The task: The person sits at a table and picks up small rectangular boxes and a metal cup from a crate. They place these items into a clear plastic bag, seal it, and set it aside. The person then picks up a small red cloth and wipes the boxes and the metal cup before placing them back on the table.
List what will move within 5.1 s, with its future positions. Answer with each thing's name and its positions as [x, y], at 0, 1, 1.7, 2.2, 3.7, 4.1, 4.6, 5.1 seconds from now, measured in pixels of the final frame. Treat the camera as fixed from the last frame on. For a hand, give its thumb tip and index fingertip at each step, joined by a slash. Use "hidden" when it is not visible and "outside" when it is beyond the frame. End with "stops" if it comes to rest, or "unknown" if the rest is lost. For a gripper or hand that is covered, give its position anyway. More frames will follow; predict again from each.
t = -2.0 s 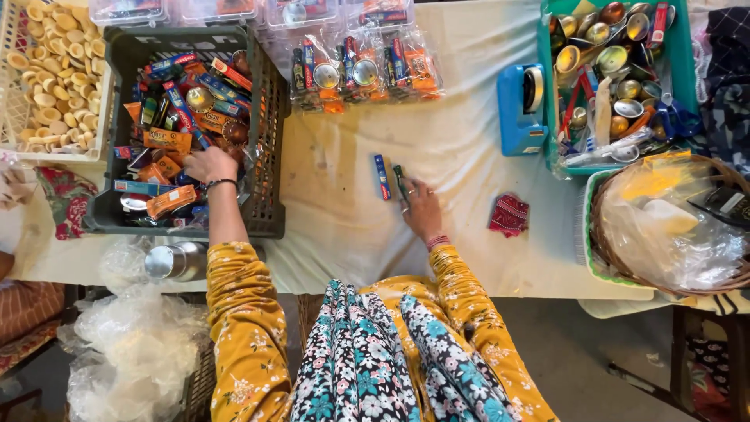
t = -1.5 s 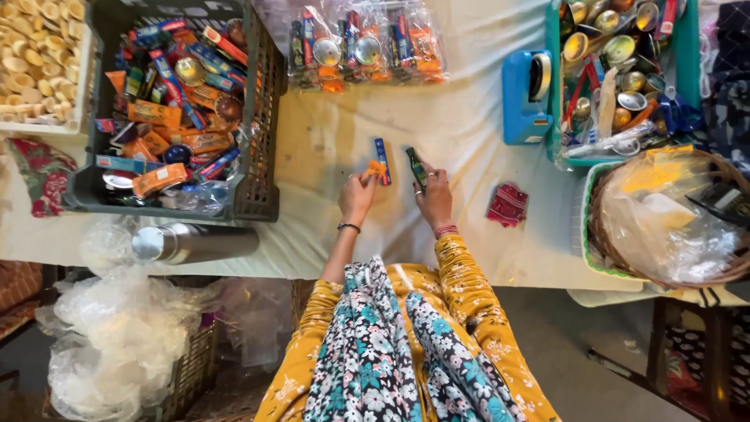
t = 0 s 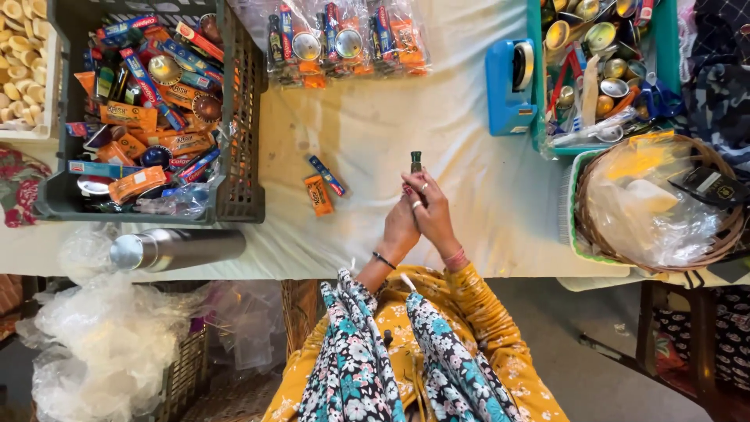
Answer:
small dark green bottle: [416, 171] [389, 165] [402, 171] [411, 177] [416, 180] [399, 161] stops
small red patterned cloth: hidden [446, 134] [399, 141] [415, 131] [437, 133] [401, 134] [398, 134] [385, 160]
left hand: [422, 205]/[420, 195] [403, 184]/[395, 187] [409, 186]/[395, 184] [415, 188]/[410, 205] [411, 196]/[402, 215] [396, 166]/[405, 178] [383, 156]/[392, 191] [364, 148]/[369, 135]
right hand: [413, 188]/[408, 175] [458, 130]/[454, 127] [405, 139]/[399, 132] [425, 131]/[405, 131] [448, 125]/[428, 130] [407, 140]/[396, 139] [410, 137]/[395, 137] [382, 172]/[378, 159]

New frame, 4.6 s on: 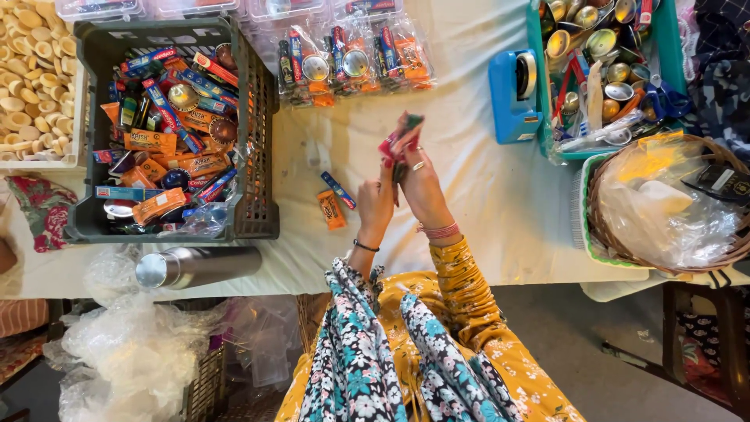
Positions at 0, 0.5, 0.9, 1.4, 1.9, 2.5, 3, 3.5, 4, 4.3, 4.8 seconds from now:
small dark green bottle: [398, 171] [403, 170] [407, 169] [419, 164] [416, 170] [427, 170] [419, 166] [412, 161] [407, 171] [417, 176] [395, 167]
small red patterned cloth: [401, 141] [389, 167] [415, 140] [432, 125] [422, 132] [429, 132] [419, 135] [410, 141] [409, 143] [418, 140] [400, 138]
left hand: [388, 163]/[398, 198] [369, 156]/[373, 143] [385, 174]/[379, 162] [402, 187]/[403, 180] [415, 190]/[402, 193] [427, 190]/[415, 197] [418, 188]/[413, 202] [406, 169]/[416, 194] [390, 169]/[404, 195] [404, 192]/[410, 212] [370, 171]/[392, 197]
right hand: [413, 144]/[398, 144] [387, 179]/[383, 166] [432, 140]/[420, 148] [453, 132]/[435, 131] [436, 134]/[418, 130] [444, 135]/[429, 132] [434, 140]/[425, 116] [425, 138]/[413, 137] [417, 138]/[402, 143] [430, 136]/[421, 141] [418, 137]/[395, 151]

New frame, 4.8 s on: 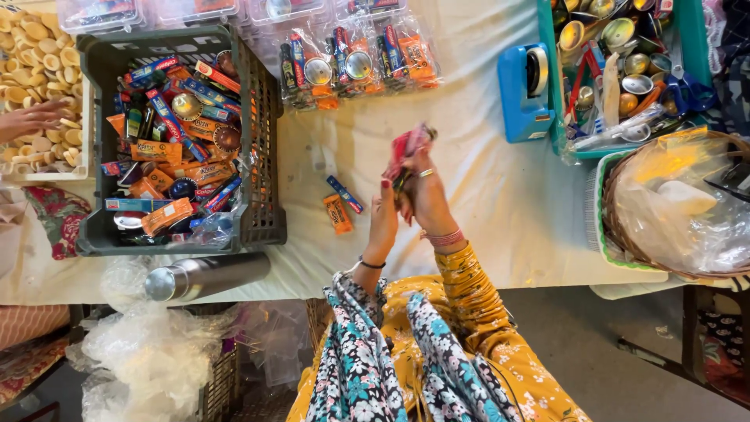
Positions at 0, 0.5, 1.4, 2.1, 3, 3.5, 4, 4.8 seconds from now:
small dark green bottle: [403, 181] [359, 153] [401, 181] [395, 183] [417, 182] [382, 143] [407, 179] [426, 173]
small red patterned cloth: [408, 152] [380, 177] [402, 151] [395, 147] [428, 149] [395, 166] [413, 153] [435, 156]
left hand: [378, 185]/[401, 210] [367, 175]/[381, 202] [401, 194]/[389, 196] [404, 193]/[389, 198] [395, 185]/[416, 212] [382, 174]/[382, 195] [399, 194]/[394, 179] [409, 198]/[407, 218]
right hand: [425, 151]/[403, 166] [384, 174]/[379, 167] [418, 156]/[405, 161] [406, 163]/[406, 131] [440, 141]/[420, 135] [395, 162]/[387, 158] [422, 144]/[414, 152] [458, 136]/[430, 150]

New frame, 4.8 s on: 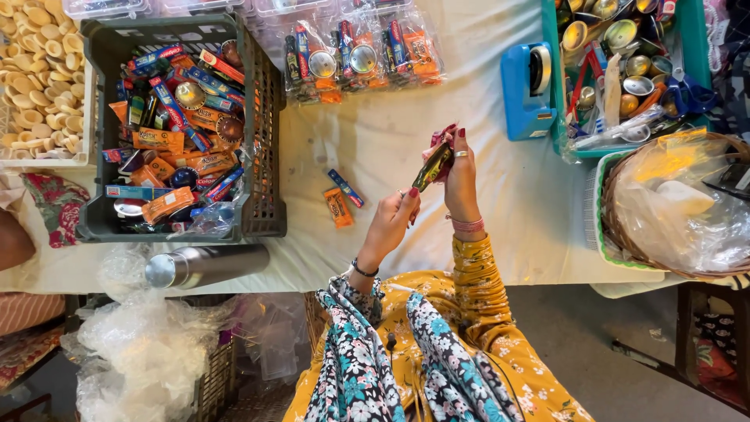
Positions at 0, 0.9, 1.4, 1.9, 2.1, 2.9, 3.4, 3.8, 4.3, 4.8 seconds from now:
small dark green bottle: [432, 166] [407, 141] [418, 154] [413, 145] [397, 130] [397, 138] [393, 168] [395, 160] [423, 157] [416, 165]
small red patterned cloth: [442, 150] [396, 156] [407, 140] [400, 145] [383, 158] [394, 163] [409, 178] [426, 145] [435, 144] [417, 148]
left hand: [415, 192]/[412, 212] [415, 174]/[414, 202] [403, 183]/[405, 214] [405, 183]/[419, 195] [395, 171]/[403, 197] [396, 176]/[409, 195] [387, 169]/[379, 147] [390, 175]/[375, 162] [404, 180]/[402, 181] [409, 173]/[402, 192]
right hand: [466, 130]/[437, 144] [416, 148]/[404, 146] [439, 137]/[408, 134] [427, 139]/[410, 146] [407, 157]/[394, 160] [407, 158]/[397, 156] [411, 156]/[397, 161] [462, 130]/[426, 130] [454, 135]/[429, 139] [429, 136]/[412, 135]

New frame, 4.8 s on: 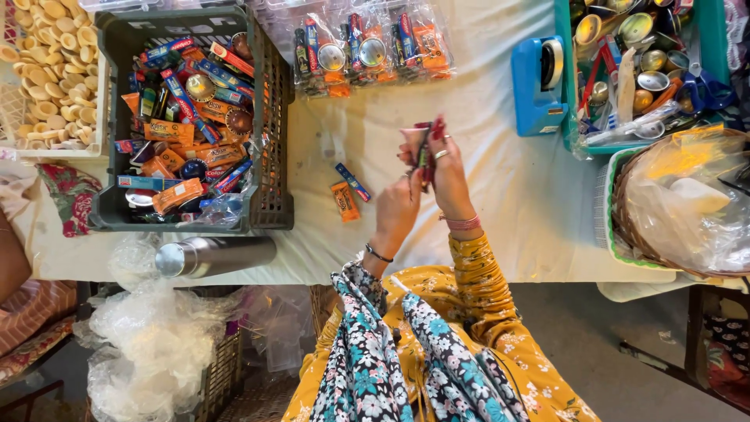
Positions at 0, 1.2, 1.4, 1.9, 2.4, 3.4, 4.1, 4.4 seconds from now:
small dark green bottle: [423, 161] [484, 174] stops
blue and red mini toothpaste box: [353, 182] [342, 176] [367, 167] [423, 160] [440, 172] [411, 136] [433, 182] [432, 173]
small red patterned cloth: [424, 143] [449, 145] [422, 152] [428, 138] [436, 134] [407, 154] [431, 141] [440, 133]
left hand: [415, 169]/[408, 187] [372, 187]/[348, 175] [377, 174]/[357, 161] [423, 184]/[421, 161] [420, 180]/[421, 174] [413, 164]/[402, 158] [437, 201]/[420, 193] [419, 187]/[427, 189]
right hand: [438, 131]/[419, 130] [456, 145]/[449, 140] [435, 147]/[425, 151] [431, 147]/[422, 140] [454, 136]/[434, 144] [415, 149]/[416, 145] [442, 134]/[436, 125] [452, 128]/[427, 125]

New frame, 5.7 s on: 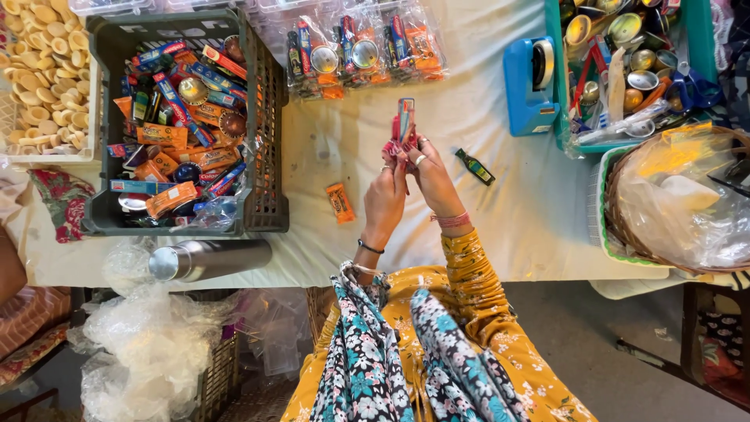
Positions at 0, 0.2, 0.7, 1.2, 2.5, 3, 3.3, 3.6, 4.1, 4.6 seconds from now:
blue and red mini toothpaste box: [404, 123] [431, 172] [412, 130] [411, 151] [416, 164] [418, 165] [415, 132] [420, 170] [386, 129] [454, 156]
small red patterned cloth: [398, 150] [438, 128] [404, 149] [416, 130] [427, 131] [420, 127] [400, 161] [435, 130] [389, 158] [470, 159]
left hand: [401, 163]/[403, 178] [418, 191]/[424, 200] [395, 169]/[409, 186] [394, 172]/[411, 184] [405, 174]/[414, 193] [403, 173]/[420, 182] [404, 172]/[412, 180] [415, 190]/[422, 209] [391, 169]/[400, 191] [353, 201]/[327, 195]
right hand: [413, 145]/[402, 138] [444, 131]/[429, 134] [426, 138]/[411, 142] [426, 134]/[406, 141] [438, 133]/[417, 132] [434, 131]/[413, 137] [415, 152]/[407, 135] [446, 127]/[421, 128] [392, 163]/[385, 159] [474, 164]/[473, 151]

